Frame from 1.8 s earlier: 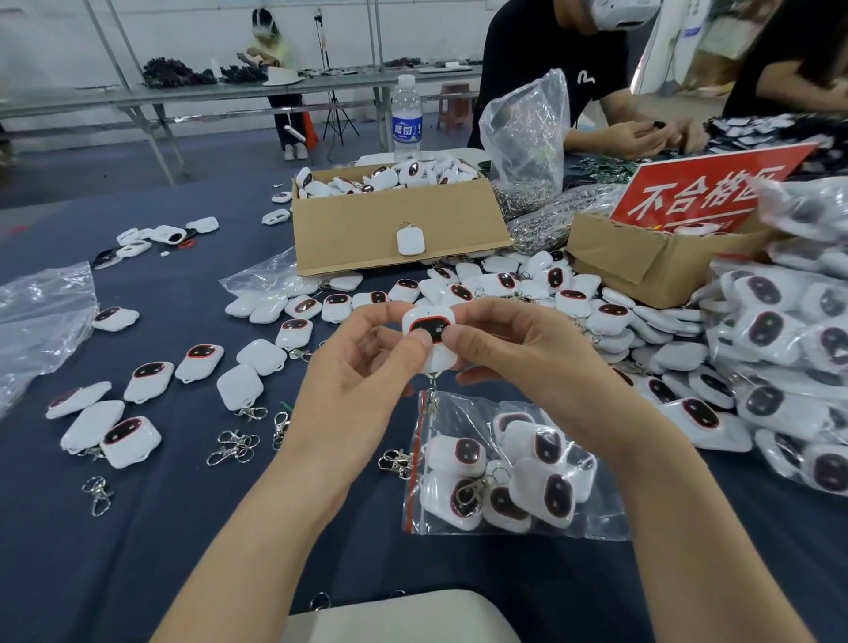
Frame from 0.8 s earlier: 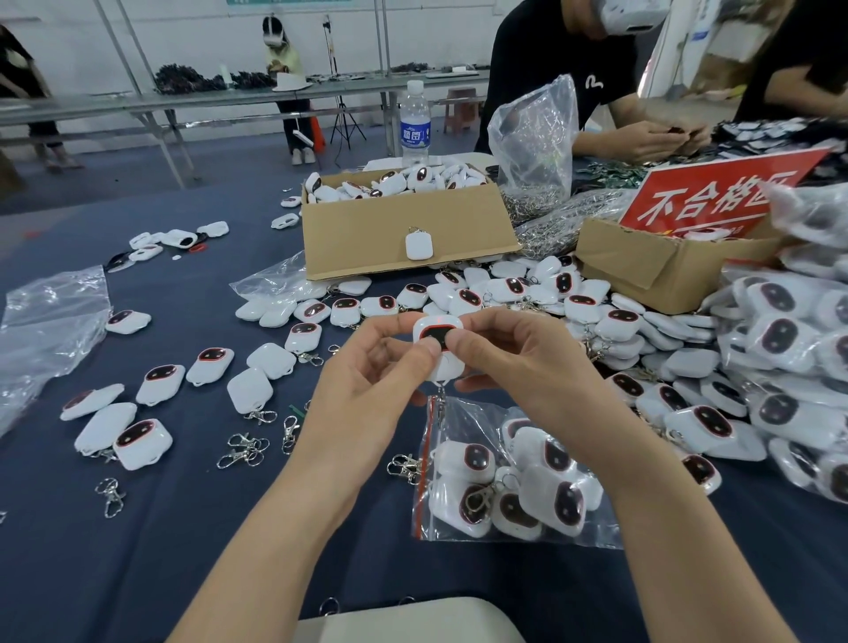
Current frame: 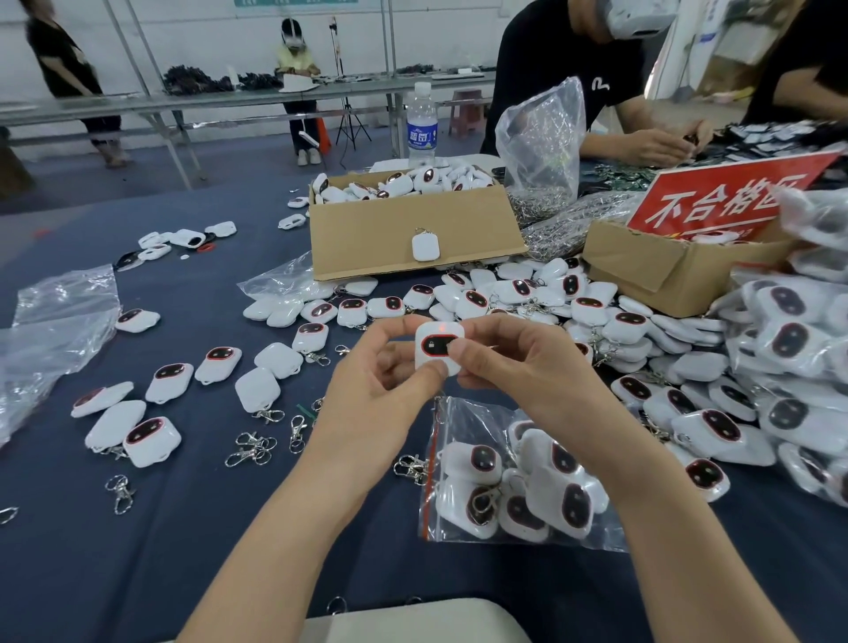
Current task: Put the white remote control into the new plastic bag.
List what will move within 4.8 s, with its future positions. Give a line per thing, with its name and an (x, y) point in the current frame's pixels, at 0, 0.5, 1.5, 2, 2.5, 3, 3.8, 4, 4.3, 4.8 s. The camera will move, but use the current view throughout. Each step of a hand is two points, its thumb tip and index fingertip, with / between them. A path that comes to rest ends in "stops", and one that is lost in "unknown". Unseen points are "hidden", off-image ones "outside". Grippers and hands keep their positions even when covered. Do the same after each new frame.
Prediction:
white remote control: (439, 347) (437, 337) (489, 438) (478, 433) stops
white remote control: hidden (577, 358) (577, 358) (564, 365) (530, 329) (411, 346) stops
left hand: (446, 365)/(441, 332) (429, 356)/(425, 315) (436, 413)/(437, 375) (368, 390)/(396, 374) (372, 383)/(397, 369) (392, 320)/(400, 322) (405, 346)/(416, 323) (408, 347)/(421, 326) (408, 346)/(421, 327) (412, 341)/(427, 323)
right hand: (455, 348)/(444, 341) (449, 352)/(446, 334) (446, 395)/(435, 392) (550, 375)/(555, 342) (556, 314)/(530, 301) (419, 363)/(405, 335) (426, 341)/(419, 334) (430, 342)/(420, 334) stops

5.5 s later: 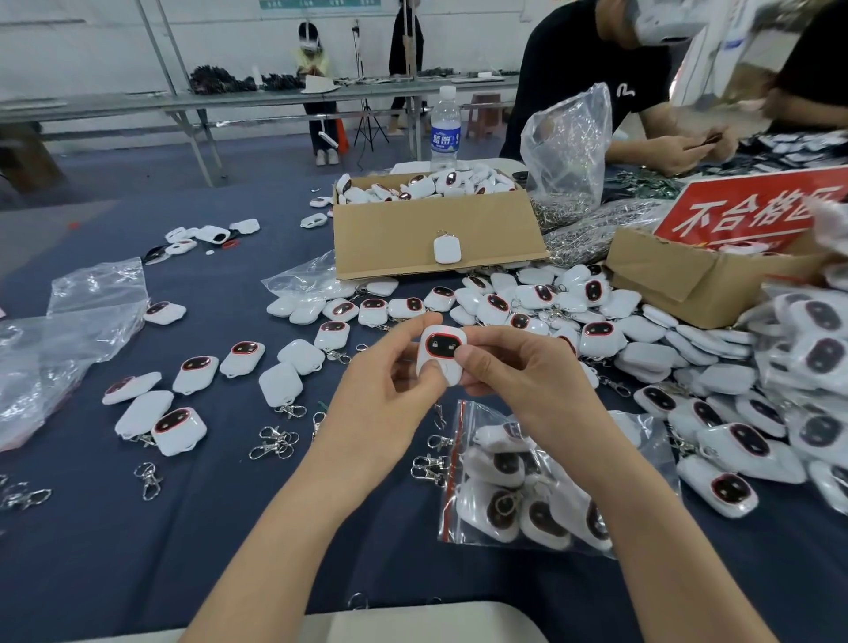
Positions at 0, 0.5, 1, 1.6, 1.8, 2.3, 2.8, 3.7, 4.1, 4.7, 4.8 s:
white remote control: (441, 353) (443, 348) (441, 439) (502, 434) (516, 434) (516, 434) (516, 434) hidden hidden hidden hidden
white remote control: (588, 375) (588, 375) (588, 375) (588, 375) (588, 375) (588, 375) (552, 392) (437, 372) (437, 373) (443, 370) (445, 368)
left hand: (447, 359)/(450, 311) (427, 347)/(432, 326) (431, 417)/(445, 416) (478, 426)/(458, 419) (485, 420)/(464, 439) (446, 430)/(504, 421) (382, 383)/(410, 379) (424, 361)/(442, 349) (423, 360)/(443, 352) (433, 363)/(441, 349) (442, 371)/(445, 349)
right hand: (458, 351)/(451, 339) (480, 329)/(466, 328) (473, 392)/(462, 388) (471, 396)/(445, 381) (471, 395)/(448, 374) (472, 377)/(454, 363) (527, 392)/(531, 354) (444, 357)/(435, 358) (446, 357)/(433, 359) (450, 354)/(439, 361) (454, 351)/(441, 357)

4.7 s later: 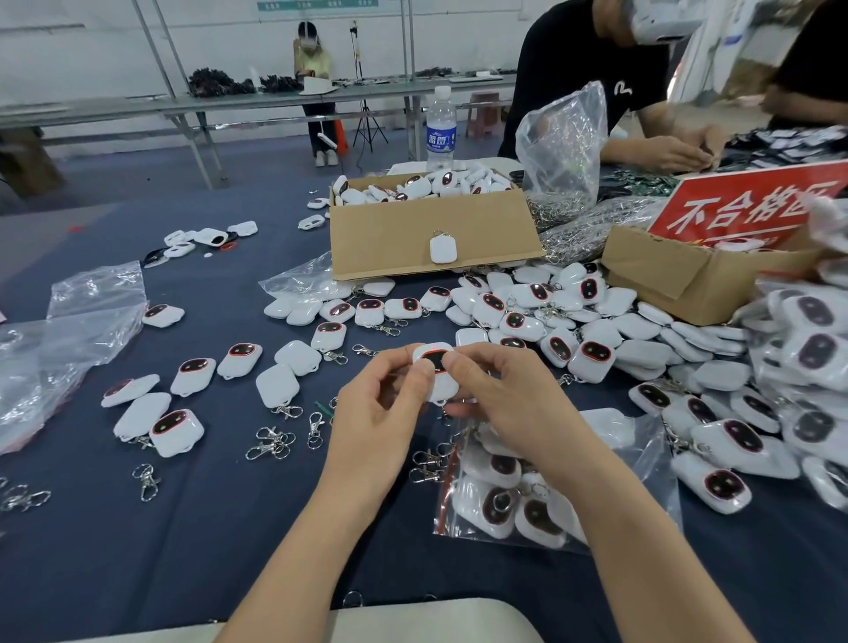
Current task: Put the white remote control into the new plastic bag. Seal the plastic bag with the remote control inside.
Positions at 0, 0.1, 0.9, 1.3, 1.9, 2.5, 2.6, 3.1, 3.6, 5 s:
white remote control: (436, 370) (437, 368) (436, 367) (428, 375) (445, 443) (458, 477) (454, 465) (511, 493) (496, 481) hidden
left hand: (426, 363)/(435, 349) (436, 371)/(438, 348) (442, 379)/(439, 352) (432, 387)/(433, 368) (426, 434)/(450, 419) (440, 463)/(455, 457) (438, 447)/(453, 443) (456, 433)/(484, 450) (407, 395)/(426, 405) (462, 280)/(488, 316)
right hand: (444, 353)/(433, 361) (448, 350)/(436, 357) (443, 368)/(434, 358) (432, 388)/(426, 363) (467, 398)/(462, 401) (461, 390)/(467, 409) (463, 382)/(468, 404) (461, 377)/(468, 402) (515, 356)/(504, 362) (704, 266)/(622, 287)

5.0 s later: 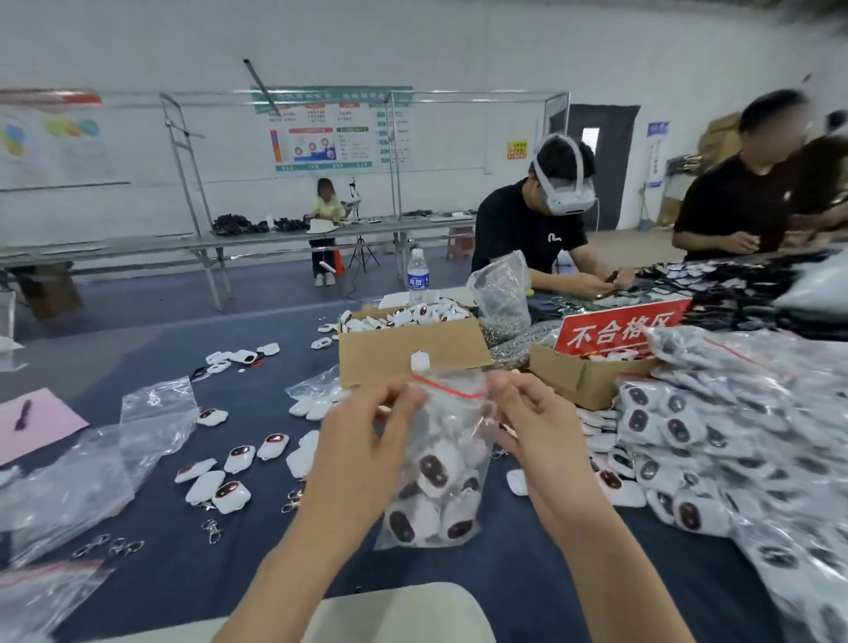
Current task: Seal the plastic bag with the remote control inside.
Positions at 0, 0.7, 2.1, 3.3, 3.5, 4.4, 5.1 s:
clear zip bag of remotes: (437, 464) (396, 573) (400, 617) (395, 627) (395, 622) (390, 629) (384, 633)
left hand: (410, 382)/(421, 396) (349, 469)/(362, 493) (392, 522)/(399, 511) (387, 527)/(385, 538) (369, 528)/(369, 547) (344, 542)/(341, 554) (322, 522)/(334, 549)
right hand: (499, 375)/(482, 383) (470, 485)/(461, 495) (415, 515)/(411, 523) (397, 523)/(392, 528) (400, 517)/(393, 515) (378, 539)/(384, 506) (364, 525)/(374, 517)

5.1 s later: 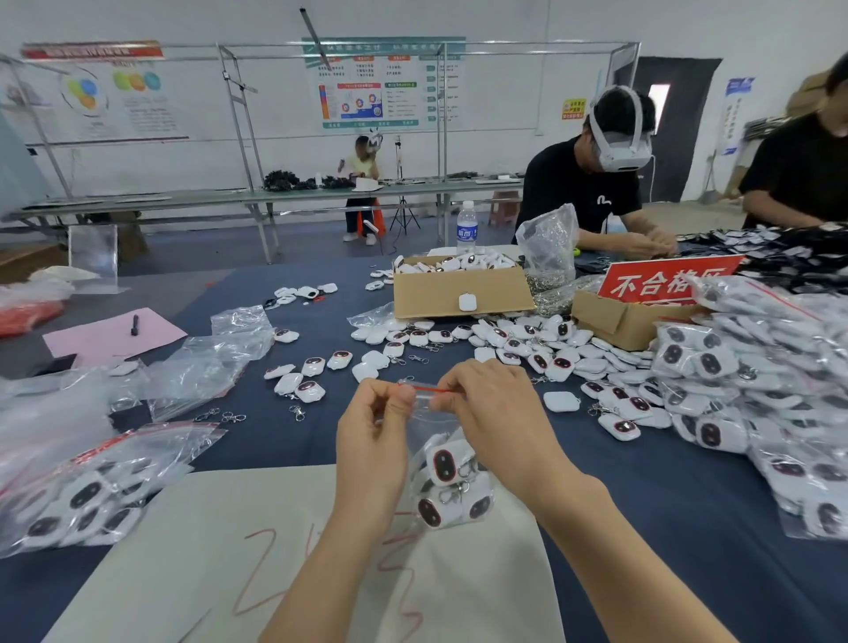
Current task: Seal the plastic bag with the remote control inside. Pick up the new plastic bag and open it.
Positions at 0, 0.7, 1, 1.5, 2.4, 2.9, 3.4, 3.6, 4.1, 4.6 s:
clear zip bag of remotes: (448, 461) (436, 460) (431, 454) (420, 444) hidden hidden hidden hidden hidden hidden
empty clear zip bag: (374, 318) (374, 318) (374, 318) (374, 318) (374, 318) (374, 318) (374, 318) (374, 318) (384, 319) (419, 325)
left hand: (404, 382)/(411, 402) (381, 380)/(388, 399) (368, 373)/(380, 396) (404, 437)/(395, 407) (518, 393)/(531, 378) (430, 394)/(448, 379) (407, 390)/(422, 378) (390, 358)/(401, 353) (377, 327)/(376, 328) (390, 288)/(404, 295)
right hand: (432, 393)/(439, 391) (461, 395)/(482, 398) (474, 372)/(509, 401) (424, 446)/(440, 407) (706, 262)/(690, 280) (461, 373)/(446, 362) (428, 368)/(422, 372) (433, 371)/(427, 372) (440, 370)/(429, 370) (457, 304)/(463, 299)

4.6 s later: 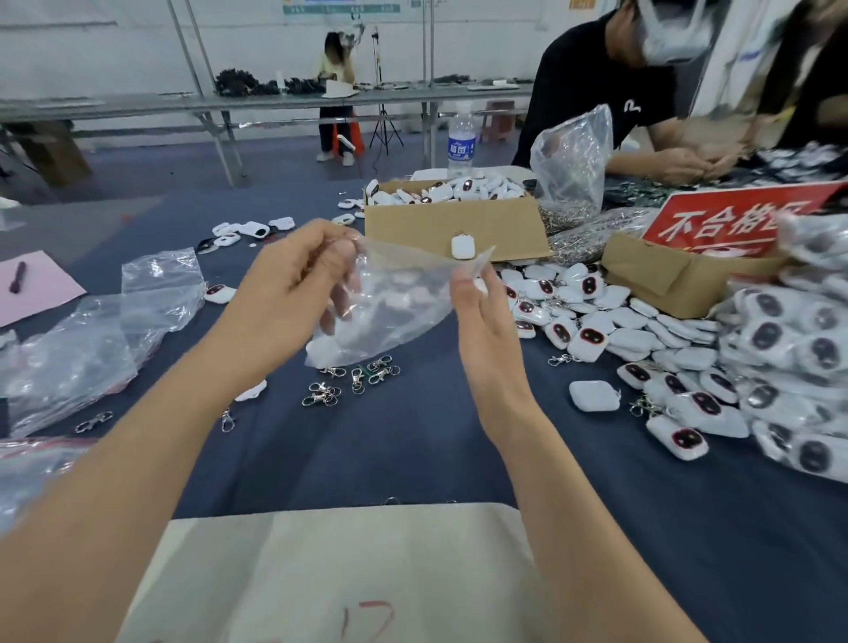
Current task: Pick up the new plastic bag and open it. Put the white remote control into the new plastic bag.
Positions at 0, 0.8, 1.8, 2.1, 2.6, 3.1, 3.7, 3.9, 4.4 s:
empty clear zip bag: (395, 300) (621, 297) (599, 438) stops
white remote control: (322, 352) (322, 352) (392, 343) (423, 380) (420, 388) (429, 388) (429, 386) (424, 383) (423, 374)
left hand: (345, 241)/(367, 253) (388, 344)/(397, 356) (376, 355)/(403, 366) (415, 376)/(434, 374) (414, 379)/(429, 387) (422, 379)/(440, 381) (431, 395)/(447, 386) (433, 396)/(434, 379) (429, 377)/(429, 364)
right hand: (455, 268)/(463, 254) (672, 241)/(646, 234) (443, 350)/(437, 333) (443, 368)/(424, 356) (437, 372)/(421, 362) (441, 373)/(429, 367) (443, 374)/(434, 359) (437, 389)/(427, 362) (447, 389)/(433, 362)

